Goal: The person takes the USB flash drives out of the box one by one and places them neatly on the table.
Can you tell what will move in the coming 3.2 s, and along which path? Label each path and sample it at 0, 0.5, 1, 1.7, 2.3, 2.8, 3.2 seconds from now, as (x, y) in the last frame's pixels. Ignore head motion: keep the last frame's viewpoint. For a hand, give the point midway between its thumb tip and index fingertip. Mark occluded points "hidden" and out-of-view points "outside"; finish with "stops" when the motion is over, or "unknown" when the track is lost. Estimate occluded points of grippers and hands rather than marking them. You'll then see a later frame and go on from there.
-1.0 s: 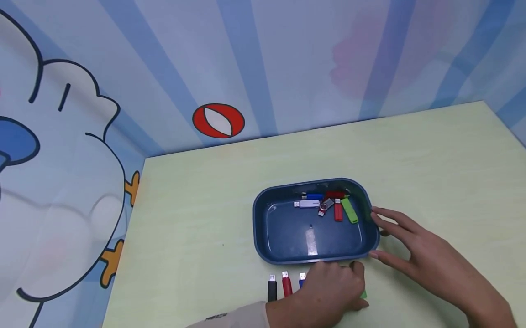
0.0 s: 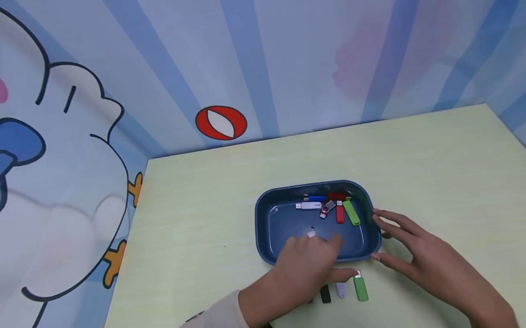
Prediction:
left hand: (341, 254) (334, 242) (321, 229) (314, 218) (307, 209) (301, 204) (299, 203)

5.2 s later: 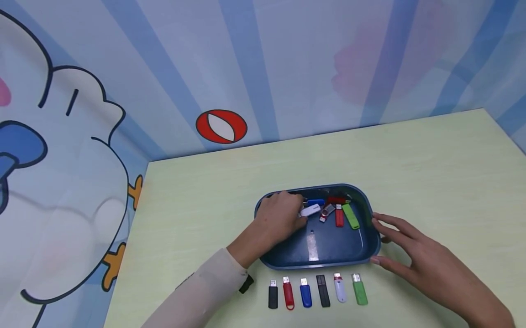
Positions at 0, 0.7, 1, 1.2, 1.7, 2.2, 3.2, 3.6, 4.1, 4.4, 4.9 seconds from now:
white USB flash drive: (310, 210) (310, 214) (309, 217) (309, 218) (306, 222) (299, 230) (289, 245) (287, 253) (283, 264) (282, 272) (279, 281)
left hand: (300, 210) (299, 214) (299, 217) (299, 219) (297, 223) (291, 231) (284, 247) (281, 256) (279, 269) (277, 276) (273, 286)

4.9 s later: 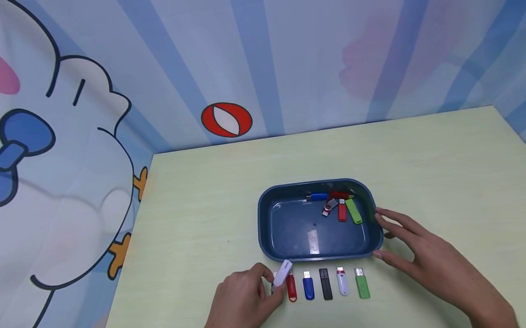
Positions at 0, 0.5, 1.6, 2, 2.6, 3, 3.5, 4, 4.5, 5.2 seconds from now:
white USB flash drive: (282, 274) (279, 284) (271, 305) (271, 310) (271, 314) stops
left hand: (276, 279) (274, 287) (268, 305) (268, 310) (268, 315) (268, 315) (271, 316) (272, 317) (271, 312) (269, 285)

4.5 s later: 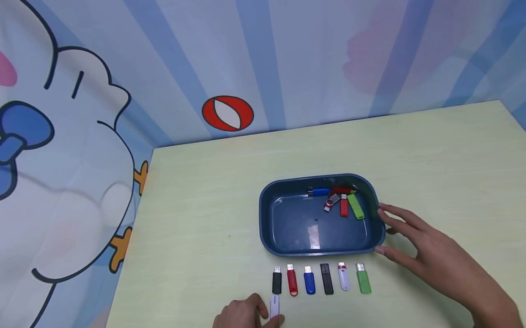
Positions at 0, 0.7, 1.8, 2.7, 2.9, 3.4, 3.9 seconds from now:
left hand: (272, 307) (270, 280) (270, 239) (280, 213) (283, 205) (289, 195) unknown

